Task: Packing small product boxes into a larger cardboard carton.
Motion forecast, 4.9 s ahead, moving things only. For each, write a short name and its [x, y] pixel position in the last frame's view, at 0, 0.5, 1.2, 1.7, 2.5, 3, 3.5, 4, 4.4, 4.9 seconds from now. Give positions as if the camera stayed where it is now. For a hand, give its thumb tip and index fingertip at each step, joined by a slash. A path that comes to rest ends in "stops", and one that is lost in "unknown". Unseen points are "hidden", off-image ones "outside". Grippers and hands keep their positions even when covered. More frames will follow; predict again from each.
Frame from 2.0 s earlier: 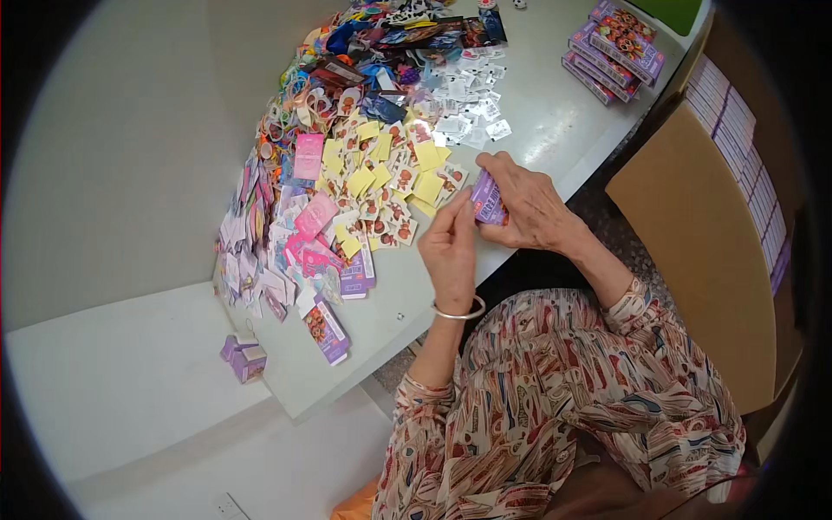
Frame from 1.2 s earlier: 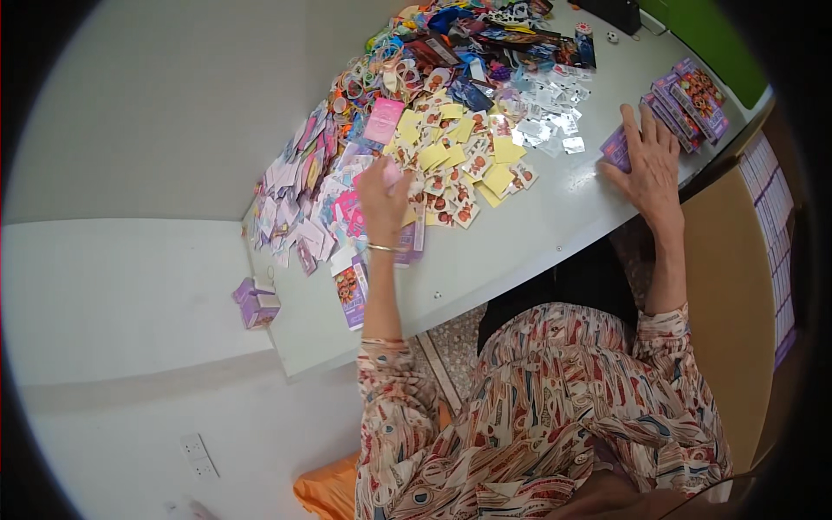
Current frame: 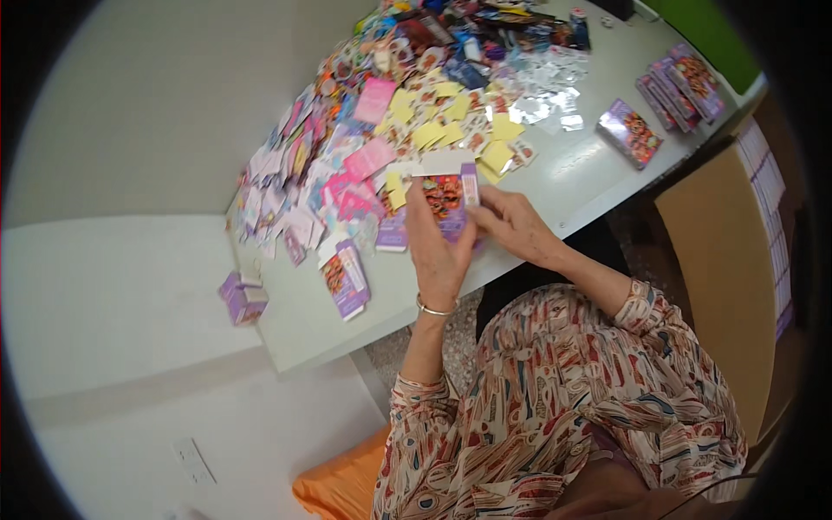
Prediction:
purple product box with open flap: [445, 201] [514, 168] [535, 202] [539, 215] [535, 209] [536, 203] [550, 204] [554, 209] [555, 213] [556, 219]
left hand: [472, 220]/[411, 182] [490, 197]/[486, 185] [493, 232]/[486, 188] [511, 248]/[502, 183] [515, 234]/[499, 173] [514, 229]/[505, 184] [502, 215]/[497, 183] [501, 199]/[503, 191] [504, 199]/[505, 186] [504, 217]/[508, 195]
right hand: [472, 210]/[469, 204] [496, 213]/[524, 145] [526, 235]/[516, 194] [534, 255]/[532, 215] [525, 245]/[529, 193] [524, 230]/[519, 176] [528, 204]/[523, 160] [535, 188]/[521, 185] [534, 194]/[517, 180] [532, 201]/[520, 177]

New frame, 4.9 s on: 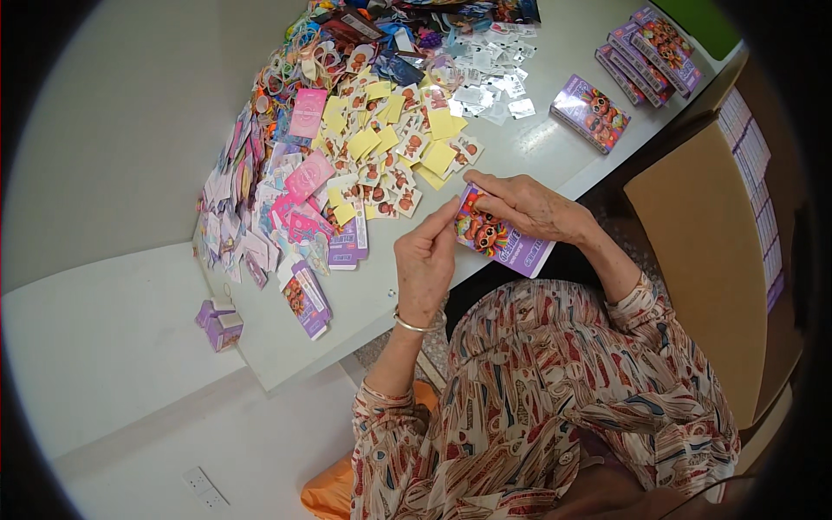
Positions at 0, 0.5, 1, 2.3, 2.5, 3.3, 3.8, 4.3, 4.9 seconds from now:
purple product box with open flap: [502, 231] [512, 240] [492, 198] [573, 150] [561, 172] [550, 172] [548, 175] [546, 173] [522, 151]
small silver packet: hidden hidden hidden hidden hidden hidden hidden [535, 93] [481, 106]
left hand: [452, 224]/[454, 199] [466, 226]/[470, 210] [458, 209]/[460, 196] [513, 110]/[506, 96] [525, 112]/[515, 100] [488, 123]/[489, 113] [514, 108]/[515, 102] [532, 115]/[534, 109] [477, 117]/[474, 99]
right hand: [479, 206]/[464, 179] [486, 205]/[469, 176] [491, 241]/[479, 161] [556, 185]/[582, 124] [545, 203]/[579, 138] [539, 209]/[571, 146] [538, 209]/[568, 147] [538, 208]/[566, 144] [516, 190]/[543, 129]

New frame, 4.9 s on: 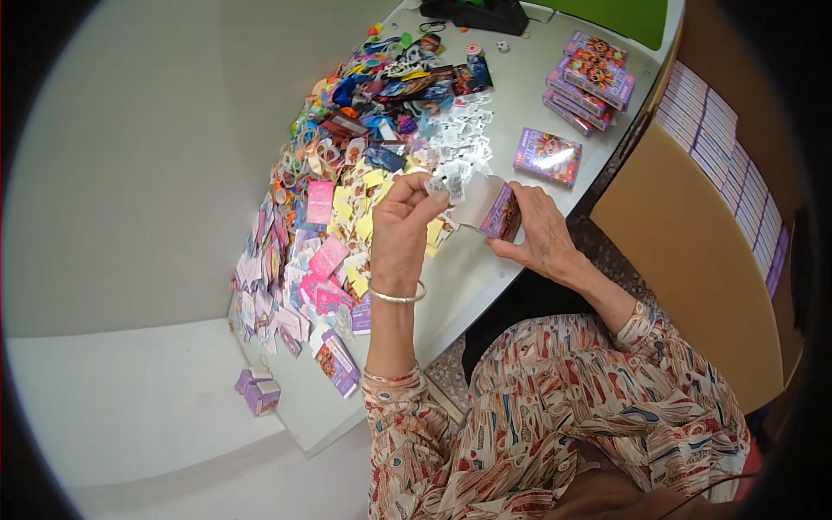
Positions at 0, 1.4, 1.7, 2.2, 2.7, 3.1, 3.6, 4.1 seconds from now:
purple product box with open flap: [494, 209] [476, 222] [474, 222] [475, 223] [489, 217] [490, 214] [487, 215] [484, 219]
flattened purple product box: [360, 311] [360, 311] [360, 311] [360, 311] [360, 311] [367, 302] [331, 295] [376, 283]
small silver packet: [445, 183] [445, 203] [445, 209] [467, 213] [485, 217] [487, 215] [485, 219] [481, 218]
left hand: [443, 193]/[439, 179] [439, 210]/[440, 201] [444, 214]/[442, 206] [440, 209]/[437, 208] [388, 236]/[382, 233] [377, 327]/[356, 318] [332, 323]/[325, 316] [329, 263]/[315, 249]
right hand: [496, 244]/[508, 185] [479, 250]/[489, 192] [478, 251]/[488, 194] [479, 250]/[490, 196] [485, 245]/[499, 189] stops

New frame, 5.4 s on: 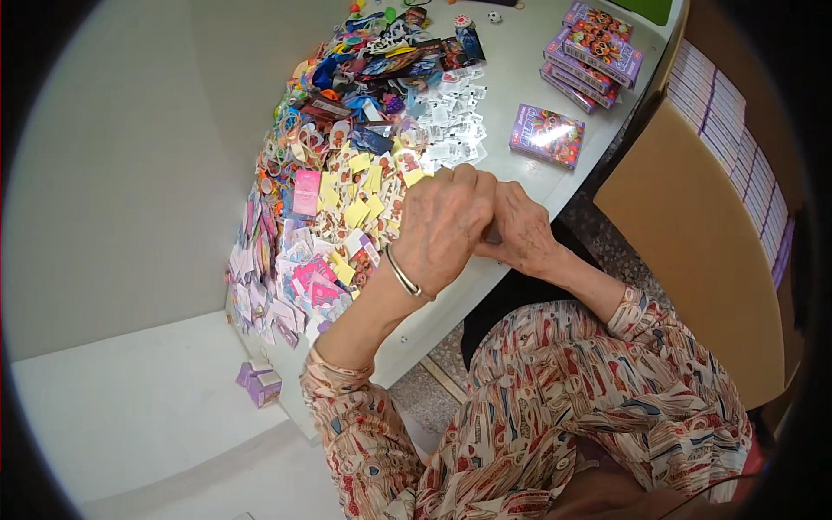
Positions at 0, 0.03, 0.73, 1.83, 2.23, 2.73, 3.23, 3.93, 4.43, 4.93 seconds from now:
purple product box with open flap: [491, 227] [491, 224] [479, 209] [468, 212] stops
dark blue card packet: [370, 140] [370, 140] [370, 140] [381, 143] [381, 167] [431, 197] [440, 198] [450, 198] [452, 207] [451, 207]
left hand: [472, 203]/[478, 188] [472, 200]/[475, 183] [465, 224]/[462, 193] [374, 149]/[370, 139] [376, 168]/[371, 156] [435, 216]/[433, 202] [424, 222]/[421, 195] [445, 220]/[442, 206] [405, 108]/[405, 109] [387, 108]/[385, 102]

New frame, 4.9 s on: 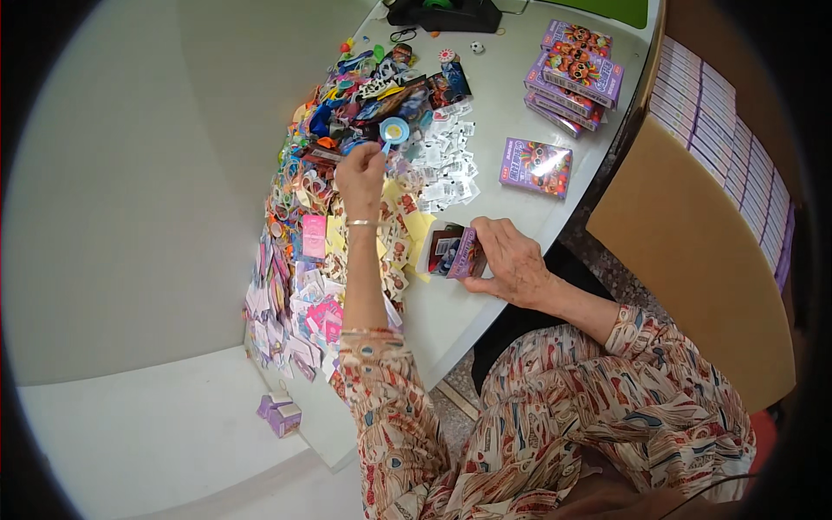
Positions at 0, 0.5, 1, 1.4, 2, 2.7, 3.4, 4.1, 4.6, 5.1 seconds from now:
small light blue plastic toy: [394, 131] [404, 236] [446, 252] [443, 256] [444, 253] [445, 249] [452, 254] [443, 259] [451, 257] [459, 261]
left hand: [377, 154]/[375, 148] [368, 273]/[365, 262] [438, 276]/[441, 269] [432, 261]/[428, 244] [443, 259]/[437, 240] [441, 273]/[428, 256] [451, 277]/[434, 254] [430, 263]/[426, 256] [439, 269]/[437, 261] [448, 270]/[448, 258]
right hand: [472, 278]/[476, 225] [469, 276]/[473, 220] [468, 278]/[471, 219] [468, 275]/[466, 211] [469, 276]/[446, 223] [470, 275]/[446, 222] [475, 278]/[444, 230] [471, 282]/[462, 224] [474, 288]/[468, 228] [470, 287]/[459, 226]

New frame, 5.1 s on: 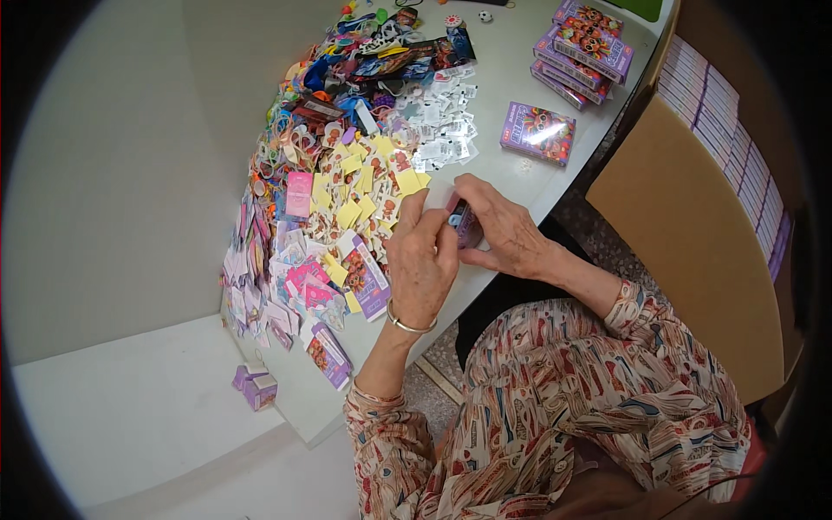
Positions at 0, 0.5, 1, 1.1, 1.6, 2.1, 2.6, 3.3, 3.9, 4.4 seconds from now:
purple product box with open flap: [463, 221] [453, 219] [456, 217] [455, 217] [455, 217] [460, 215] [437, 219] [426, 254] [428, 264] [466, 242]
small light blue plastic toy: [455, 220] [450, 205] [451, 209] [451, 210] [451, 213] [457, 211] [435, 222] [428, 269] [420, 268] [464, 233]
left hand: [444, 228]/[445, 216] [421, 245]/[411, 226] [441, 247]/[436, 223] [438, 247]/[434, 223] [433, 236]/[411, 210] [424, 227]/[425, 215] [397, 242]/[386, 225] [412, 281]/[407, 274] [407, 277]/[404, 274] [435, 259]/[426, 242]
right hand: [463, 250]/[459, 182] [462, 243]/[448, 190] [466, 247]/[445, 194] [466, 248]/[440, 201] [464, 247]/[445, 197] [463, 251]/[464, 177] [458, 233]/[446, 177] [457, 263]/[426, 217] [453, 278]/[419, 231] [465, 267]/[458, 208]

